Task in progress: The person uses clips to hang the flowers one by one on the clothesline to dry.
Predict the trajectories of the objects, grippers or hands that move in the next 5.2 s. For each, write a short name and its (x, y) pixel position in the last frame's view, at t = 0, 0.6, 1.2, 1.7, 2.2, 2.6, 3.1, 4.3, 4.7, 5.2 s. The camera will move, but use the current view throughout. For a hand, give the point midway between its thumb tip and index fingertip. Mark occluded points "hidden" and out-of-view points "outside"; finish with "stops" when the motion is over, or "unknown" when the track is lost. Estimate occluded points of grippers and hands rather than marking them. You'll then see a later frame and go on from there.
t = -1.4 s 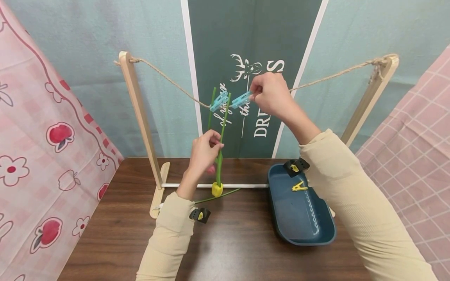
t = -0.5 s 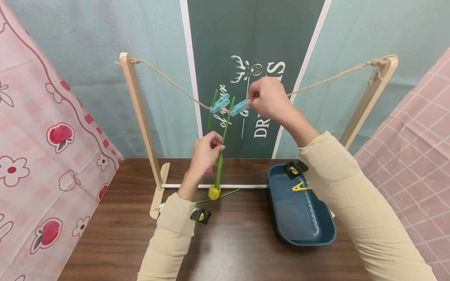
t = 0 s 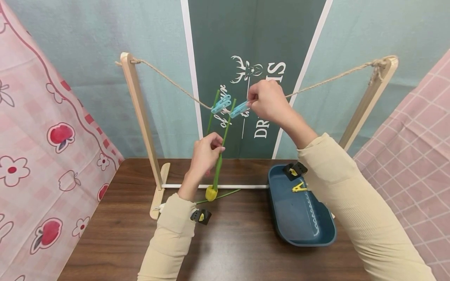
yellow tulip: (220, 156) (220, 156) (221, 156) (222, 154) (222, 153) (228, 143) stops
left hand: (227, 145) (227, 145) (229, 146) (228, 145) (228, 145) (227, 146) (225, 147) (221, 149) (219, 151) (217, 154)
right hand: (256, 101) (255, 102) (255, 102) (254, 103) (254, 103) (257, 103) (263, 114) (273, 137) (279, 142) (287, 148)

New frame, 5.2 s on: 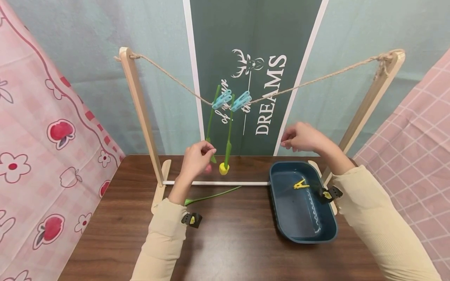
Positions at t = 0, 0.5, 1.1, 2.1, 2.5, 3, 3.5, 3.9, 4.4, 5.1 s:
yellow clothespin: (301, 185) (301, 185) (301, 185) (300, 184) (299, 184) (299, 184) (298, 181) (295, 176) (283, 171) (260, 177)
left hand: (218, 151) (217, 152) (211, 158) (204, 173) (203, 175) (203, 176) (205, 178) (207, 177) (213, 179) (228, 183)
right hand: (288, 145) (296, 156) (303, 166) (310, 184) (311, 187) (310, 186) (308, 182) (305, 176) (294, 172) (271, 178)

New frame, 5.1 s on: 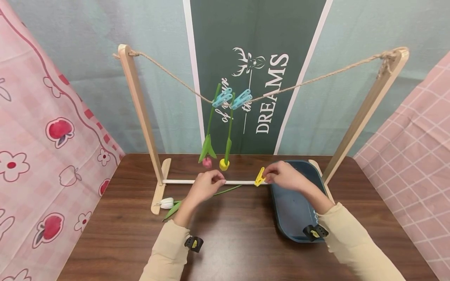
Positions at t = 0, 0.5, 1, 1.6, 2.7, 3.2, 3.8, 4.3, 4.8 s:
yellow clothespin: (260, 177) (249, 179) (246, 180) (244, 180) (241, 185) stops
left hand: (229, 183) (243, 186) (247, 189) (244, 189) (239, 191) (239, 191) (238, 192) stops
right hand: (271, 178) (260, 181) (256, 182) (254, 183) (253, 182) (252, 184) (254, 185) (252, 185) (251, 188)

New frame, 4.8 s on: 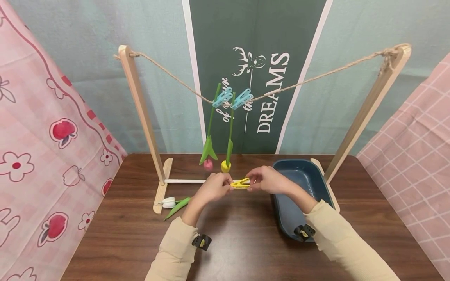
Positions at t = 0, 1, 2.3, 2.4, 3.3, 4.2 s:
yellow clothespin: (240, 183) (240, 183) (242, 180) (243, 180) (249, 179) (252, 182)
left hand: (236, 190) (236, 190) (237, 185) (236, 184) (221, 185) (211, 196)
right hand: (252, 187) (252, 184) (255, 181) (256, 180) (262, 178) (265, 181)

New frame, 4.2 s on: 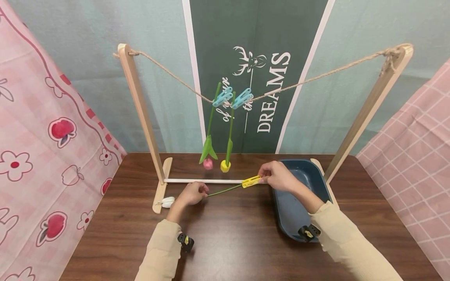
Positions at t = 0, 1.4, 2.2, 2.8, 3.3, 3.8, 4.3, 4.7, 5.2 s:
yellow clothespin: (252, 182) (252, 182) (254, 182) (257, 182) (259, 182) stops
white tulip: (207, 196) (204, 202) (204, 202) (203, 201) (202, 197) (202, 193) (205, 188) (207, 185) (209, 182)
left hand: (211, 196) (207, 203) (206, 203) (205, 203) (205, 199) (206, 194) (208, 189) (210, 186) (213, 183)
right hand: (265, 181) (266, 181) (268, 181) (271, 181) (272, 181) stops

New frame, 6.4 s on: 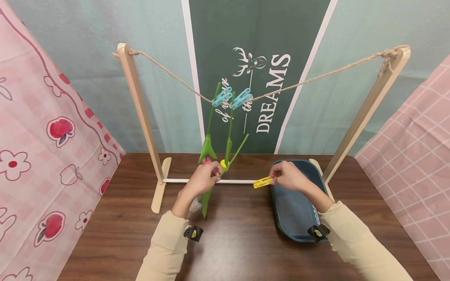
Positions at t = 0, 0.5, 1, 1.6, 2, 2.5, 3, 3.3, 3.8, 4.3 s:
white tulip: (218, 178) (220, 176) (223, 172) (227, 165) (230, 159) (233, 154) (235, 150) (237, 148) stops
left hand: (224, 177) (226, 174) (228, 170) (232, 163) (235, 158) (238, 152) (241, 147) (243, 144) stops

